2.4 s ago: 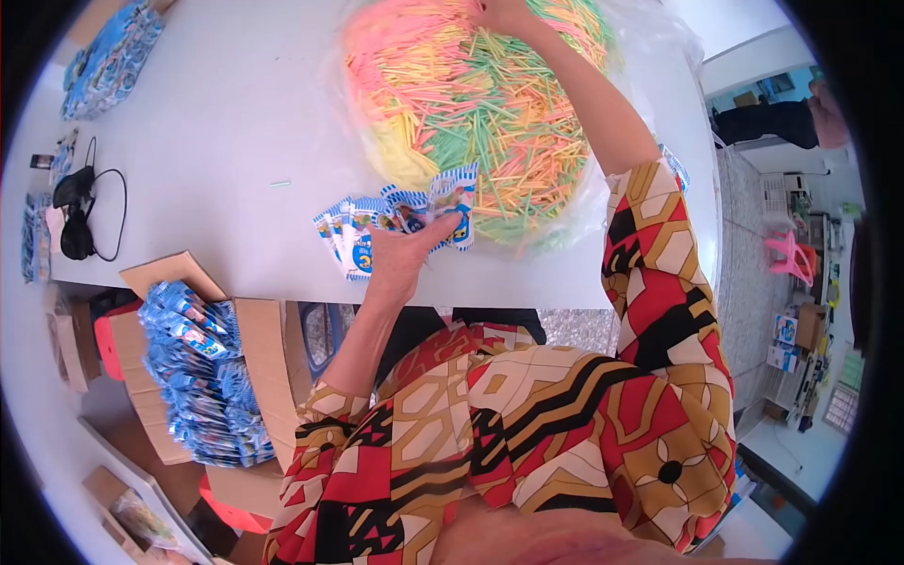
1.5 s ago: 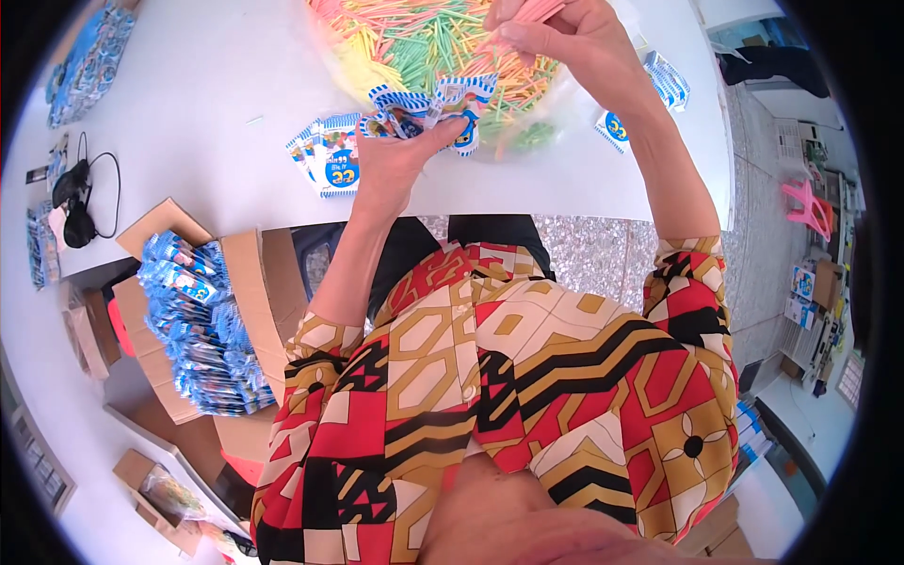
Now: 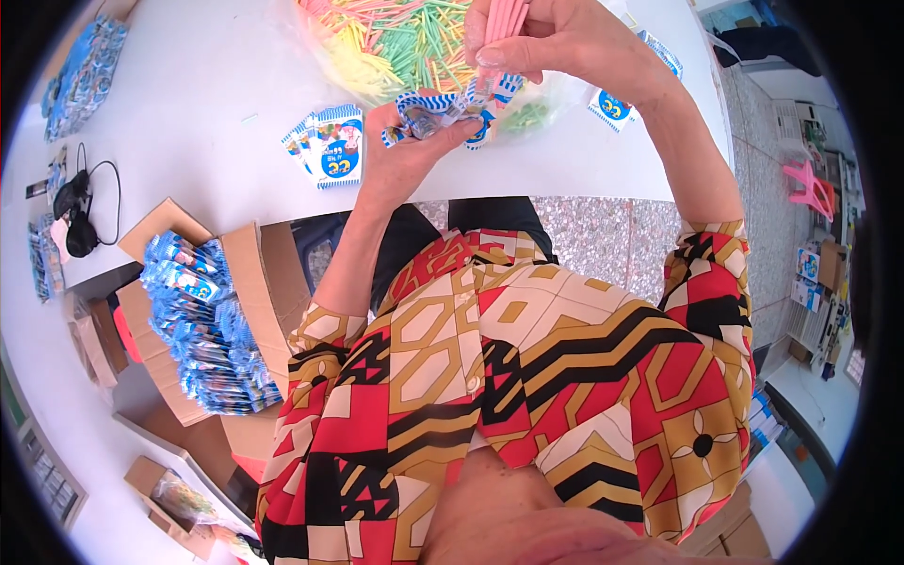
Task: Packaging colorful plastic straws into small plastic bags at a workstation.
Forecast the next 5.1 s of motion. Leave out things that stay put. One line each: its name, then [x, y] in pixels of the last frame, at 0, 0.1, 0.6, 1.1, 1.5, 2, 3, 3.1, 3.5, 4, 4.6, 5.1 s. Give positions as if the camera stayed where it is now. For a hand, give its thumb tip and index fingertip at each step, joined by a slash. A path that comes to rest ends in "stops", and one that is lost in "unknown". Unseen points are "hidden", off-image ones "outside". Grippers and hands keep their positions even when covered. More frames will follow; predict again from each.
stack of blue and white plastic bags: [424, 119] [424, 121] [415, 125] [407, 104] [407, 102] [399, 91] [435, 117] [437, 117] [439, 104] [406, 103] [417, 110] [413, 106]
blue and white plastic bag: [489, 107] [493, 110] [488, 125] [472, 106] [472, 96] [432, 78] [612, 82] [611, 80] [604, 71] stops
blue and white plastic bag: hidden hidden hidden hidden hidden hidden [451, 138] [451, 138] [459, 117] [467, 105] stops
bunch of pink straws: [504, 28] [504, 32] [512, 48] [500, 28] [476, 46] hidden hidden hidden hidden hidden hidden hidden
left hand: [472, 126]/[470, 109] [476, 132]/[472, 116] [474, 143]/[469, 114] [468, 114]/[460, 86] [466, 108]/[458, 87] [451, 90]/[437, 69] [456, 105]/[461, 97] [456, 104]/[462, 98] [472, 96]/[466, 91] [463, 107]/[455, 86] [468, 118]/[454, 91] [470, 117]/[454, 98]
right hand: [490, 50]/[496, 51] [488, 50]/[497, 56] [503, 79]/[506, 75] [494, 60]/[496, 60] [484, 31]/[441, 19] [496, 31]/[463, 2] [619, 84]/[620, 78] [618, 83]/[619, 79] [613, 66]/[624, 52] [487, 77]/[491, 76] [483, 90]/[475, 74] [486, 93]/[472, 70]

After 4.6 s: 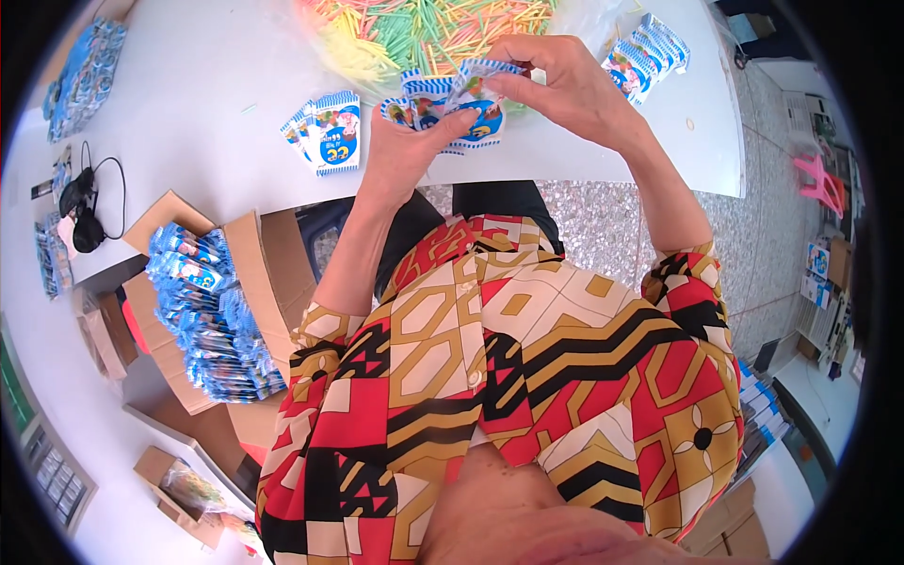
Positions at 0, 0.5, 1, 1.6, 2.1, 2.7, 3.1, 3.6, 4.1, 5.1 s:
stack of blue and white plastic bags: [418, 107] [414, 103] [420, 110] [431, 106] [379, 89] [350, 102] [339, 103] [324, 105] [325, 102] [356, 96]
blue and white plastic bag: [477, 106] [471, 106] [469, 122] [487, 117] [441, 79] [418, 92] [404, 93] [393, 98] [387, 93] [406, 97]
bunch of green straws: hidden hidden hidden hidden hidden hidden hidden hidden outside [439, 29]
left hand: [472, 118]/[458, 88] [475, 116]/[458, 95] [470, 125]/[449, 112] [477, 119]/[463, 102] [436, 92]/[426, 65] [406, 104]/[397, 76] [396, 105]/[390, 77] [384, 108]/[380, 84] [385, 109]/[378, 87] [402, 103]/[390, 95]
right hand: [490, 88]/[481, 71] [492, 94]/[478, 70] [510, 112]/[499, 100] [494, 93]/[492, 83] outside outside outside outside outside [440, 69]/[414, 45]

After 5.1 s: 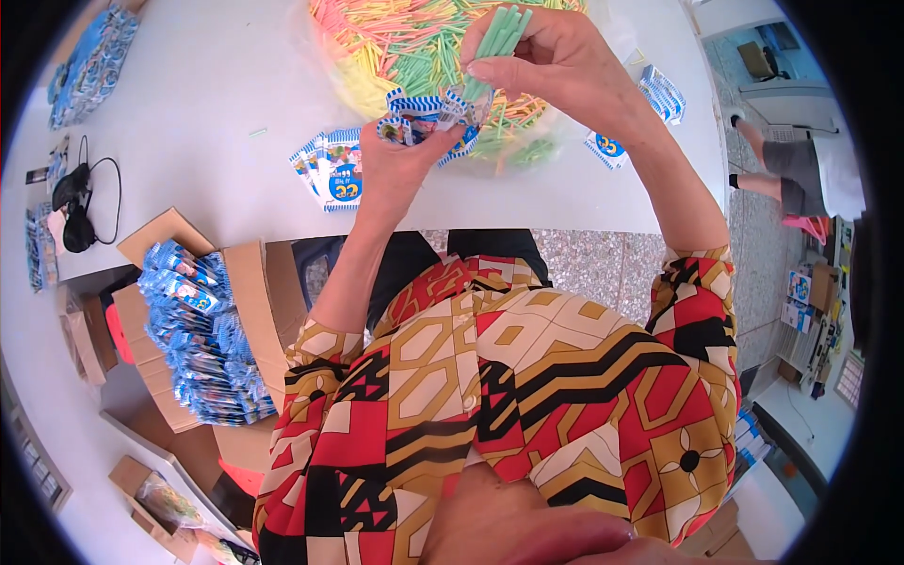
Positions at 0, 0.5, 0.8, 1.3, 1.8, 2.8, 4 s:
stack of blue and white plastic bags: [412, 120] [407, 118] [407, 123] [411, 118] [402, 110] [446, 122] [434, 120]
blue and white plastic bag: [462, 124] [455, 120] [459, 125] [466, 126] [464, 116] [615, 146] [624, 107]
blue and white plastic bag: hidden hidden hidden hidden hidden [469, 159] [494, 137]
bunch of green straws: [496, 48] [498, 48] [493, 46] [476, 58] [459, 67] hidden hidden
left hand: [458, 130]/[446, 122] [455, 131]/[441, 120] [459, 133]/[442, 126] [470, 126]/[455, 104] [465, 122]/[447, 89] [479, 124]/[488, 119] [497, 137]/[490, 118]
right hand: [498, 87]/[473, 63] [475, 59]/[463, 50] [476, 58]/[467, 53] [465, 80]/[458, 66] [498, 78]/[459, 43] [625, 133]/[622, 127] [513, 109]/[514, 104]

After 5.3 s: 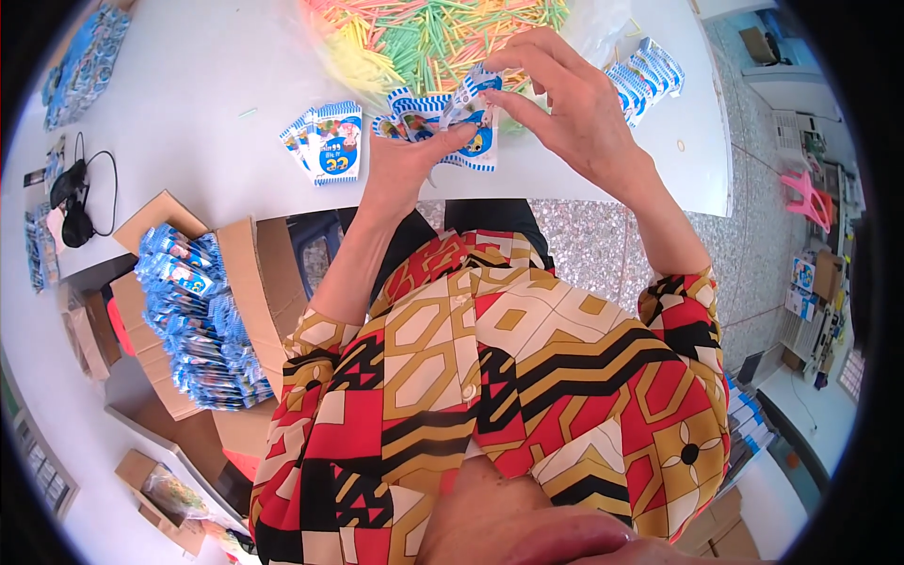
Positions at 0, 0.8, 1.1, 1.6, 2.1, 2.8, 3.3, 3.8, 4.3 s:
stack of blue and white plastic bags: [412, 119] [411, 125] [428, 136] [416, 123] [396, 100] [392, 106] [391, 110] [390, 110] [377, 104]
blue and white plastic bag: [473, 123] [467, 131] [474, 148] [470, 126] [454, 90] [447, 100] [448, 103] [446, 102] [436, 91]
left hand: [470, 133]/[459, 106] [470, 140]/[459, 116] [474, 151]/[464, 137] [460, 134]/[442, 121] [451, 108]/[442, 88] [445, 119]/[435, 94] [445, 123]/[436, 94] [446, 119]/[436, 97] [434, 109]/[424, 88]
right hand: [493, 98]/[491, 65] [490, 119]/[487, 103] [494, 139]/[493, 128] [479, 130]/[479, 119] outside outside outside outside outside

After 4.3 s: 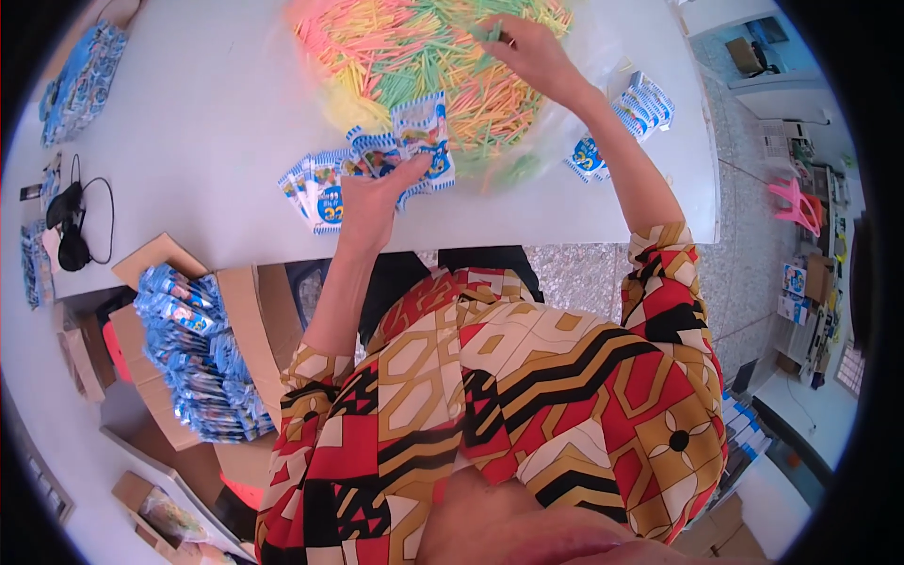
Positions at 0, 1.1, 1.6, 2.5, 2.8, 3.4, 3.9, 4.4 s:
stack of blue and white plastic bags: [373, 157] [395, 147] [392, 140] [394, 141] [389, 138] [400, 142] [393, 158] [390, 157]
blue and white plastic bag: [425, 143] [442, 148] [442, 141] [445, 139] [442, 139] [447, 143] [446, 155] [446, 151]
bunch of green straws: [487, 44] [454, 90] [451, 70] [445, 101] [447, 100] [456, 103] [454, 124] [450, 120]
left hand: [424, 160]/[415, 140] [439, 154]/[422, 147] [442, 150]/[428, 132] [443, 152]/[429, 121] [441, 150]/[429, 124] [442, 149]/[430, 144] [438, 165]/[421, 155] [438, 163]/[428, 149]
right hand: [484, 44]/[482, 33] [454, 106]/[447, 89] [448, 86]/[435, 84] [440, 82]/[416, 75] [464, 57]/[436, 56] [513, 68]/[504, 66] [497, 16]/[489, 12] [476, 5]/outside

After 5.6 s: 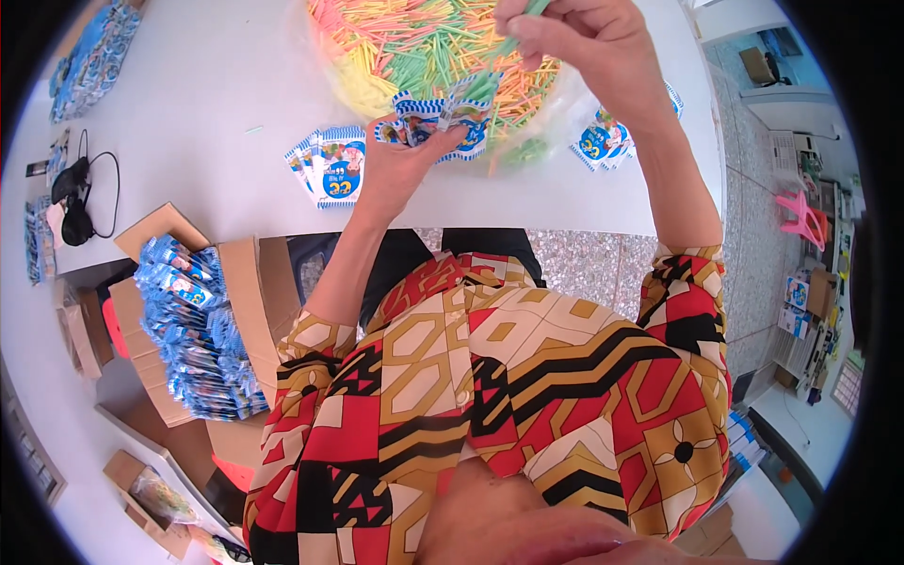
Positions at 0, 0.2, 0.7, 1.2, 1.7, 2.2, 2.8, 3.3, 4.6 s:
stack of blue and white plastic bags: [411, 123] [409, 121] [410, 120] [415, 121] [421, 127] [436, 126] [398, 123] [403, 131] [404, 136]
blue and white plastic bag: [469, 121] [465, 121] [462, 124] [475, 109] [585, 127] [592, 136] stops
blue and white plastic bag: hidden hidden hidden hidden [440, 142] [458, 147] [450, 141] [462, 136] [457, 141]
bunch of green straws: [477, 89] [476, 86] [474, 79] [471, 71] hidden hidden hidden hidden hidden
small bunch of green straws: [520, 28] [490, 43] [463, 79] hidden hidden hidden hidden hidden hidden
left hand: [456, 132]/[447, 125] [456, 130]/[450, 125] [456, 130]/[445, 116] [463, 132]/[455, 110] [461, 124]/[464, 117] [469, 124]/[473, 118] [461, 133]/[453, 115] [457, 142]/[444, 116] [451, 149]/[435, 133]
right hand: [520, 18]/[505, 11] [480, 59]/[472, 53] [459, 76]/[438, 50] [514, 82]/[496, 65] [600, 133]/[593, 120] [611, 132]/[620, 118] [473, 117]/[474, 113] [467, 114]/[464, 108] [462, 133]/[456, 128]

